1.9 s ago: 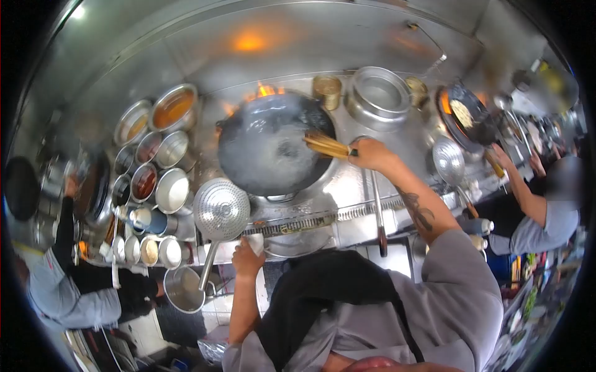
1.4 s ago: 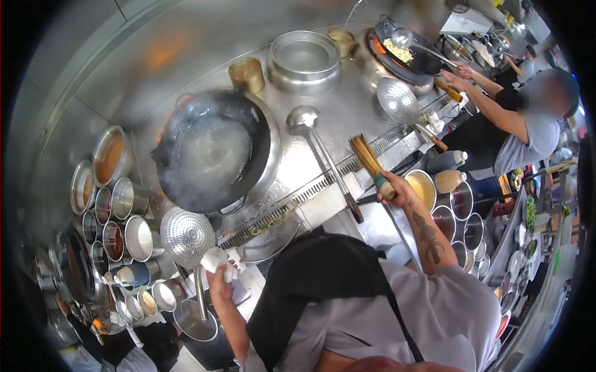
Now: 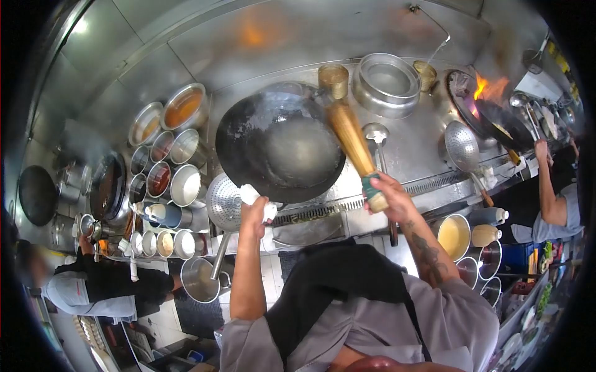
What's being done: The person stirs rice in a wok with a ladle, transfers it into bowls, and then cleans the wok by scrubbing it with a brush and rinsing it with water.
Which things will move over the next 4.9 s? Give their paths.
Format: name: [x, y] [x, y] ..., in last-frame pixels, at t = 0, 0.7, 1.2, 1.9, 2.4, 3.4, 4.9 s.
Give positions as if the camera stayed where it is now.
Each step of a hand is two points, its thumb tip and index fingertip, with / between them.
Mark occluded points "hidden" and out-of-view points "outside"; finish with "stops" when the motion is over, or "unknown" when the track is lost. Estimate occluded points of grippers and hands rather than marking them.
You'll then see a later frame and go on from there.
large black wok: [280, 142] [308, 117] [287, 131] stops
bamboo wok brush: [358, 153] [338, 94] [357, 154] [363, 180] stops
white cloth: [256, 200] [296, 159] [249, 176] [281, 193] [285, 188] hidden hidden
steel ladle with wooden grip: [384, 172] [384, 172] [384, 172] [385, 177] [411, 153] [407, 57] [401, 87]
left hand: [265, 197]/[264, 196] [307, 168]/[278, 144] [261, 177]/[238, 165] [289, 187]/[286, 186] [287, 181]/[287, 181] [282, 297]/[280, 299] [293, 310]/[291, 310]
right hand: [374, 179]/[366, 178] [349, 92]/[341, 104] [372, 181]/[370, 166] [385, 203]/[390, 194] [409, 194]/[409, 196] [404, 74]/[406, 77] [411, 88]/[413, 91]

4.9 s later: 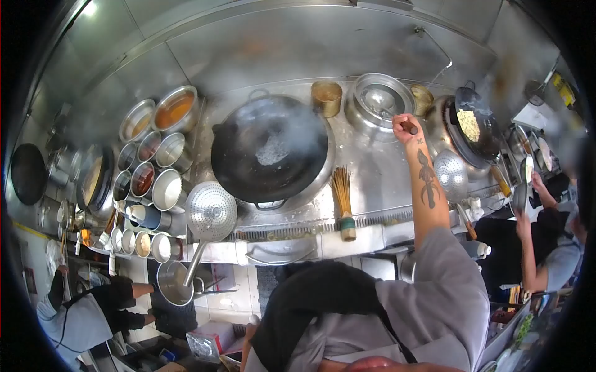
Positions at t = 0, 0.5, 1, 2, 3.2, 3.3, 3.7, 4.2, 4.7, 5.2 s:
white cloth: hidden hidden hidden hidden [231, 315] [225, 301] [233, 246] [228, 249] [236, 252] [236, 252]
steel ladle with wooden grip: [392, 113] [399, 117] [393, 117] [397, 117] [318, 66] [334, 70] [387, 90] [409, 105] [406, 117] [396, 116]
large perforated steel skimmer: [210, 213] [210, 213] [210, 213] [210, 213] [210, 213] [210, 213] [210, 213] [210, 213] [211, 217] [186, 196]
left hand: [263, 323]/[261, 323] [258, 311]/[257, 311] [260, 314]/[259, 313] [259, 315]/[257, 312] [237, 313]/[240, 311] [230, 299]/[230, 295] [242, 255]/[220, 239] [228, 256]/[206, 239] [220, 270]/[221, 268] [213, 278]/[207, 271]
right hand: [403, 115]/[405, 118] [411, 132]/[404, 131] [398, 129]/[399, 133] [401, 122]/[401, 127] [323, 91]/[323, 94] [340, 103]/[340, 104] [390, 125]/[392, 121] [408, 130]/[408, 132] [404, 132]/[406, 137] [406, 117]/[409, 119]

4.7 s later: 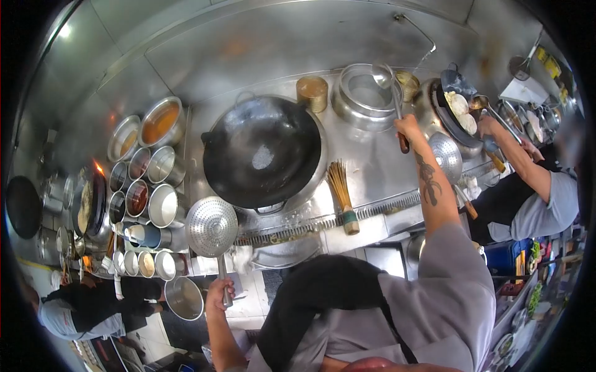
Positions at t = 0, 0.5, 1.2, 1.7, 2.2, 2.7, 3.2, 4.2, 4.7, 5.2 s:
steel ladle with wooden grip: [396, 105] [386, 105] [327, 151] [297, 163] [306, 179] [304, 179] [296, 186] [296, 173] [319, 165] [453, 90]
large perforated steel skimmer: [211, 228] [184, 210] [265, 143] [260, 153] [254, 147] [269, 157] [269, 159] [239, 122] [196, 169] [206, 227]
left hand: [228, 280]/[229, 278] [224, 290]/[217, 284] [268, 186]/[267, 188] [262, 194]/[261, 196] [253, 192]/[252, 195] [261, 195]/[268, 196] [264, 195]/[270, 197] [236, 199]/[222, 181] [208, 243]/[207, 233] [218, 287]/[221, 276]
right hand: [396, 120]/[398, 125] [396, 105]/[399, 107] [357, 160]/[340, 162] [314, 188]/[313, 187] [331, 213]/[326, 203] [329, 207]/[325, 197] [329, 210]/[324, 196] [340, 215]/[335, 195] [358, 211]/[355, 198] [446, 113]/[448, 113]

